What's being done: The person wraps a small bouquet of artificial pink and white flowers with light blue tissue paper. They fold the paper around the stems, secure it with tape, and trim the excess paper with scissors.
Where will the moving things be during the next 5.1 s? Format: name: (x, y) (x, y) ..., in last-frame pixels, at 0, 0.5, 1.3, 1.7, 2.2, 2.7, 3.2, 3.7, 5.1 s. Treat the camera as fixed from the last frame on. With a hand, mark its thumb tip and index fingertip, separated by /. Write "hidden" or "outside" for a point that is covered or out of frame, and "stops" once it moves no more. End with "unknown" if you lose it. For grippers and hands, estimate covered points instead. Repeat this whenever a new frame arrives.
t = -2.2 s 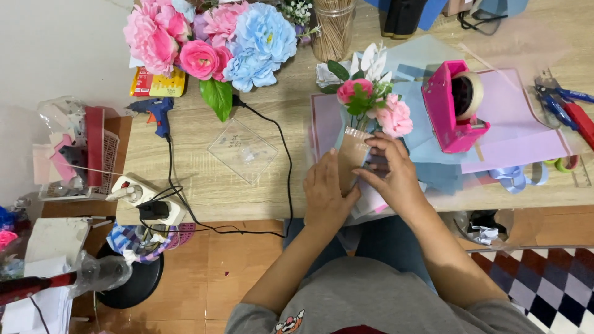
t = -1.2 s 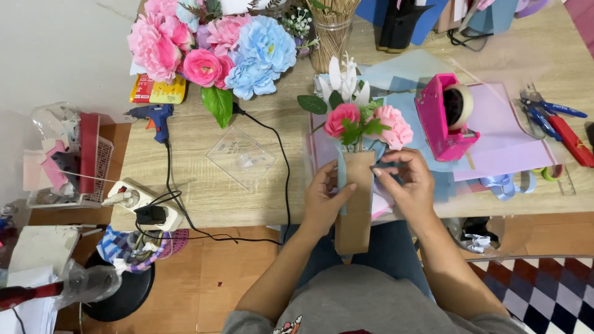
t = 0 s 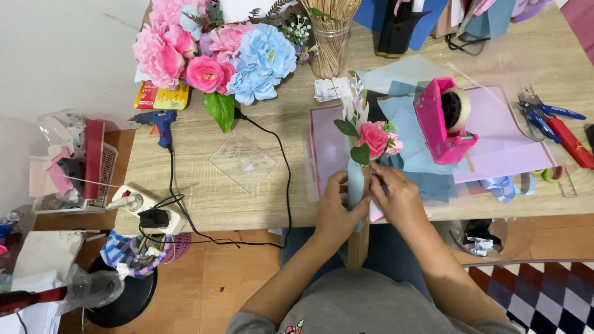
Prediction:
artificial flower bouquet with cardboard base: (365, 165) (354, 167) (364, 177) (359, 171) (356, 171) (367, 177) (373, 181) (378, 185) (367, 179)
light blue tissue paper sheet: (355, 180) (340, 180) (347, 184) (344, 178) (344, 179) (354, 183) (360, 187) (364, 189) (353, 189)
left hand: (370, 199)/(349, 173) (354, 189)/(339, 169) (352, 203)/(343, 176) (346, 201)/(337, 173) (345, 204)/(336, 175) (352, 212)/(342, 176) (362, 219)/(348, 180) (366, 222)/(356, 185) (357, 213)/(344, 169)
right hand: (373, 177)/(370, 165) (362, 186)/(363, 171) (377, 194)/(377, 186) (374, 191)/(376, 173) (368, 180)/(372, 174) (379, 180)/(384, 166) (389, 180)/(388, 171) (390, 184)/(392, 175) (386, 176)/(387, 171)

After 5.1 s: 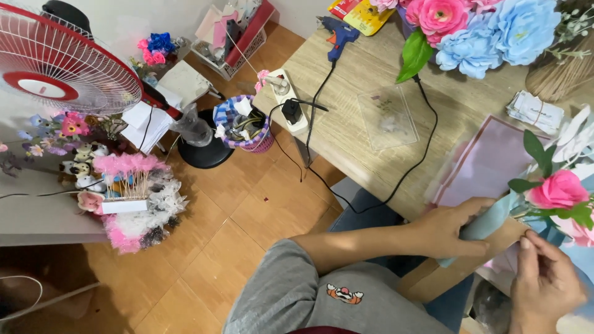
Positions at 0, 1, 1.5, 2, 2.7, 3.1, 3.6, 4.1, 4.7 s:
artificial flower bouquet with cardboard base: (513, 225) (513, 226) (511, 217) (482, 204) (482, 196) (493, 204) (488, 208) (482, 202) (465, 196)
light blue tissue paper sheet: (486, 223) (478, 226) (476, 218) (457, 204) (460, 198) (470, 229) (468, 228) (463, 223) (447, 212)
red utility knife: hidden hidden hidden outside outside outside outside outside (547, 267)
left hand: (486, 247)/(500, 199) (492, 246)/(503, 208) (494, 232)/(499, 199) (475, 215)/(470, 185) (476, 218)/(450, 172) (483, 205)/(499, 191) (488, 204)/(498, 197) (476, 196)/(485, 193) (475, 177)/(492, 189)
right hand: (531, 238)/(535, 234) (520, 240)/(521, 235) (523, 243)/(537, 235) (505, 241)/(518, 228) outside outside outside outside (543, 288)/(552, 257)

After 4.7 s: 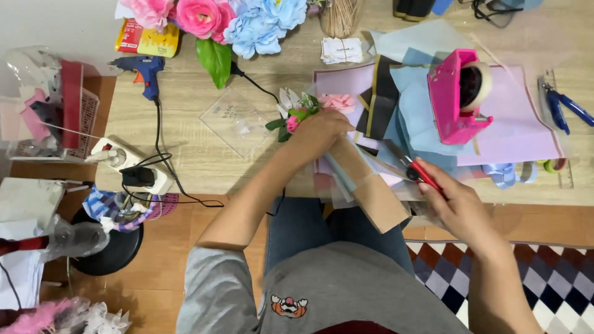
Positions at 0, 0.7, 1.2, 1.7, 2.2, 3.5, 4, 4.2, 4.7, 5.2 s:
artificial flower bouquet with cardboard base: (341, 150) (341, 149) (344, 151) (344, 150) (341, 148) (339, 146) (339, 146) (338, 144) (345, 137) (351, 133)
light blue tissue paper sheet: (338, 172) (342, 168) (344, 169) (344, 168) (342, 167) (337, 169) (337, 169) (330, 161) (332, 163) (326, 130)
red utility knife: (418, 172) (362, 155) (363, 157) (366, 159) (380, 162) (528, 116) (542, 134) stops
left hand: (337, 131)/(354, 133) (352, 130)/(350, 131) (354, 140)/(348, 133) (353, 139)/(347, 134) (347, 128)/(347, 131) (322, 151)/(324, 142) (336, 168)/(322, 158) (342, 172)/(326, 158) (368, 188)/(335, 155) (362, 181)/(343, 157)
right hand: (425, 189)/(417, 161) (381, 174)/(371, 150) (380, 175)/(372, 156) (386, 176)/(373, 157) (389, 179)/(385, 155) (530, 123)/(536, 111) (377, 158)/(375, 143) (345, 154)/(348, 130) (358, 148)/(370, 128) (369, 145)/(377, 144)

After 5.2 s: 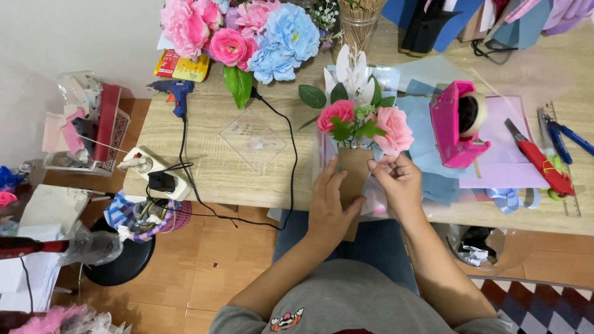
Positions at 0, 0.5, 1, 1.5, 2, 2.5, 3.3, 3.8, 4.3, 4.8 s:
artificial flower bouquet with cardboard base: (355, 151) (359, 159) (343, 153) (334, 169) (335, 170) (350, 174) stops
light blue tissue paper sheet: (332, 148) (340, 175) (328, 166) (346, 186) (342, 186) (352, 188) stops
red utility knife: (538, 161) (538, 161) (538, 161) (534, 147) (528, 152) (565, 153) (376, 166) stops
left hand: (363, 195)/(346, 171) (361, 188)/(327, 153) (352, 173)/(329, 153) (342, 170)/(334, 168) (353, 213)/(361, 201) (345, 163)/(348, 161) (341, 168)/(342, 167) stops
right hand: (372, 164)/(379, 163) (382, 161)/(385, 162) (370, 178)/(365, 164) (532, 164)/(531, 156) (527, 166)/(542, 156) (563, 171)/(562, 156) (395, 176)/(376, 163) (413, 179)/(372, 162) (424, 178)/(374, 161) (425, 177)/(377, 163)

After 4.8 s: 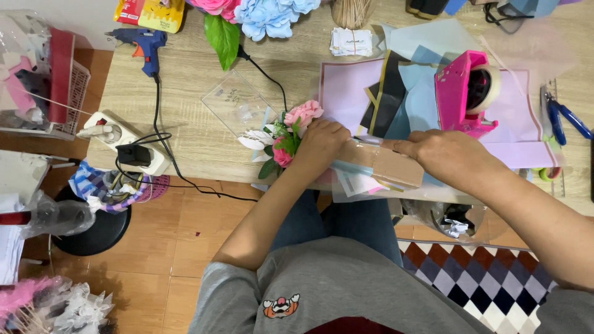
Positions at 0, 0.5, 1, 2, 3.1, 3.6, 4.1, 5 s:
artificial flower bouquet with cardboard base: (347, 153) (347, 153) (347, 153) (347, 151) (348, 153) (347, 152) (347, 153) (359, 154)
red utility knife: (381, 143) (388, 145) (392, 146) (416, 154) (392, 153) (388, 151) (391, 150) (421, 156)
left hand: (338, 142)/(341, 144) (340, 144)/(342, 143) (340, 143)/(343, 143) (339, 143)/(343, 142) (350, 136)/(348, 140) (349, 135)/(346, 141) (348, 134)/(345, 141) (355, 148)/(353, 148)
right hand: (432, 159)/(381, 140) (441, 156)/(388, 142) (447, 158)/(394, 145) (458, 160)/(406, 147) (403, 164)/(394, 158) (403, 158)/(392, 152) (408, 160)/(399, 156) (405, 185)/(411, 138)

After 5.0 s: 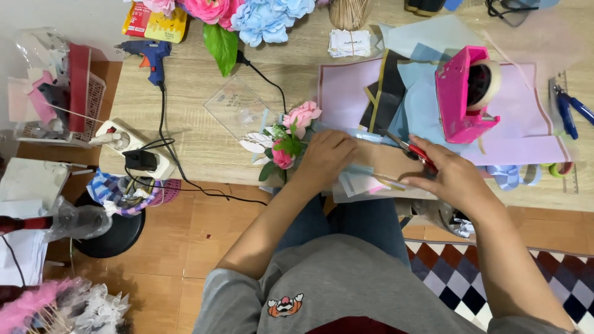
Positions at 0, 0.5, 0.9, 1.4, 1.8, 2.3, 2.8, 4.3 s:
artificial flower bouquet with cardboard base: (358, 154) (336, 128) (344, 140) (365, 119) (338, 133) (319, 143) stops
light blue tissue paper sheet: (356, 170) (342, 144) (347, 146) (333, 149) (317, 172) (312, 176) (304, 178) (304, 200)
red utility knife: (418, 154) (431, 153) (442, 164) (450, 158) (417, 169) (406, 161) (377, 167) (370, 172)
left hand: (354, 148)/(352, 148) (335, 170)/(312, 150) (312, 162)/(298, 104) (319, 153)/(314, 136) (302, 172)/(296, 166) (311, 184)/(305, 169) (330, 187)/(325, 191) (331, 174)/(329, 177)
right hand: (405, 184)/(411, 136) (408, 185)/(426, 125) (419, 194)/(441, 135) (415, 184)/(453, 135) (389, 191)/(420, 155) (402, 170)/(401, 154) (379, 176)/(374, 163) (375, 176)/(367, 164)

